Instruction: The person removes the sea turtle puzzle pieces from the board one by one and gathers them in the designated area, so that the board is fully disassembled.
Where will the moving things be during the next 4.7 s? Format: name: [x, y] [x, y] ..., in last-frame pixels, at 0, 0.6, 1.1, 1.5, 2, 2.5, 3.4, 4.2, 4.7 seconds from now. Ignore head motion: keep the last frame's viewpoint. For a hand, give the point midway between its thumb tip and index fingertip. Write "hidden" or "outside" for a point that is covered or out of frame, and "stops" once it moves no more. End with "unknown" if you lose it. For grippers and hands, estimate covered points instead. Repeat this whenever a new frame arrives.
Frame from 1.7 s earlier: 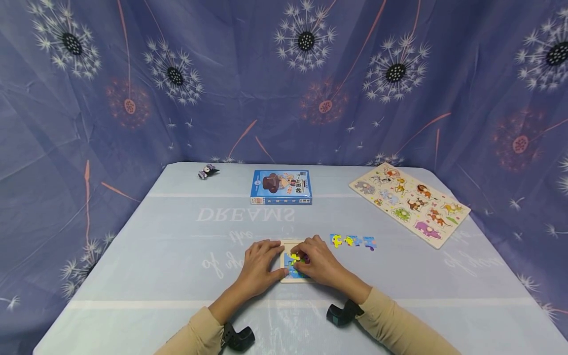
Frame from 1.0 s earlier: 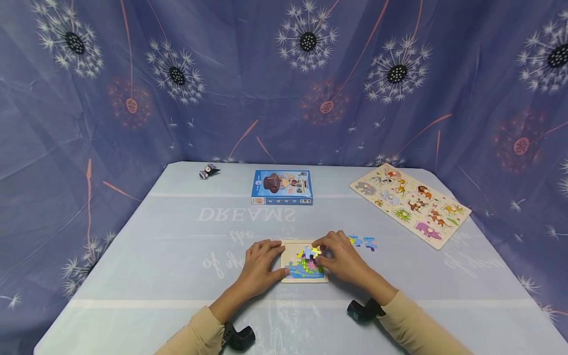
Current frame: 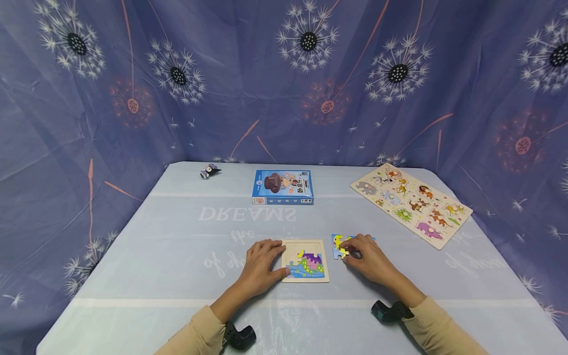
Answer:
right hand: [344, 256] [344, 258] [344, 257] [344, 257] [325, 259] [307, 262] stops

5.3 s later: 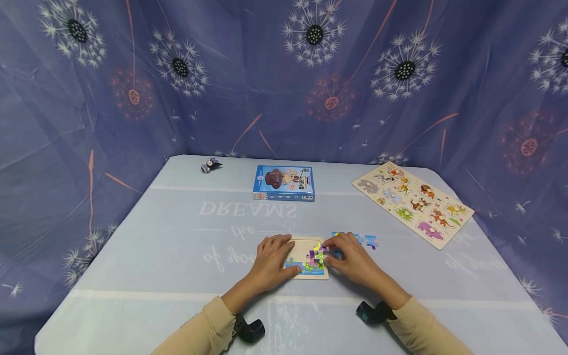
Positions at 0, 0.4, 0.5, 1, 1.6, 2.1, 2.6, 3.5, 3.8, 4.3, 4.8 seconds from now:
green, yellow and purple puzzle piece: [319, 252] [340, 250] [346, 251] [358, 253] [358, 254] [356, 254] hidden hidden hidden hidden hidden
right hand: [325, 255] [344, 254] [350, 253] [364, 255] [364, 257] [360, 257] [333, 259] [320, 260] stops

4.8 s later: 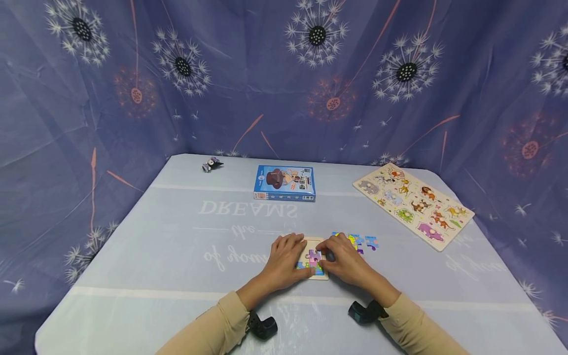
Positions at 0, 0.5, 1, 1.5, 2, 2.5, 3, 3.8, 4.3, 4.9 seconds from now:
purple and blue puzzle piece: [313, 255] [333, 251] [371, 253] [376, 255] stops
left hand: [311, 258] [311, 258] [312, 258] [312, 258] [312, 258] [311, 258] [288, 256] [287, 264] stops
right hand: [319, 259] [339, 255] [378, 258] [384, 261] [384, 262] [375, 255] [327, 262] [297, 273] stops

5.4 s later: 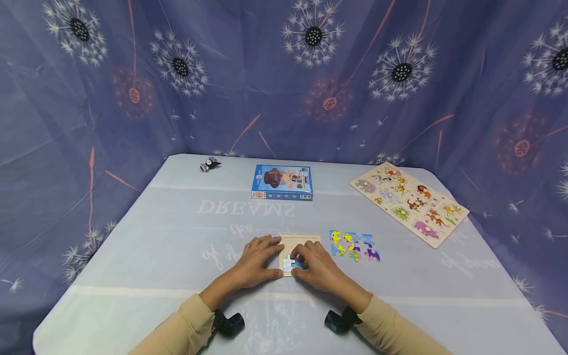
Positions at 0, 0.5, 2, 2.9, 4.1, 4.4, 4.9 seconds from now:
blue water corner puzzle piece: [291, 264] [291, 265] [334, 263] [341, 270] hidden hidden hidden
right hand: [292, 269] [292, 270] [339, 266] [345, 275] [313, 271] [308, 271] [305, 269]

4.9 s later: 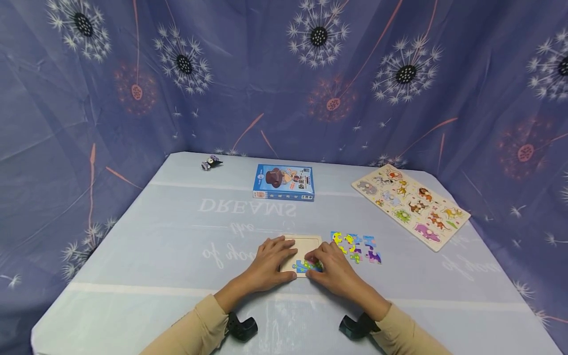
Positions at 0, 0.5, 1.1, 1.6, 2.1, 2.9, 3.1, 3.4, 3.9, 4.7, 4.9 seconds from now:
blue and green edge puzzle piece: [303, 267] [303, 267] [303, 267] [301, 265] [303, 264] [355, 271] stops
right hand: [307, 270] [307, 272] [307, 270] [305, 269] [308, 268] [361, 275] [365, 276] [366, 276] [361, 276] [321, 268] [319, 268]

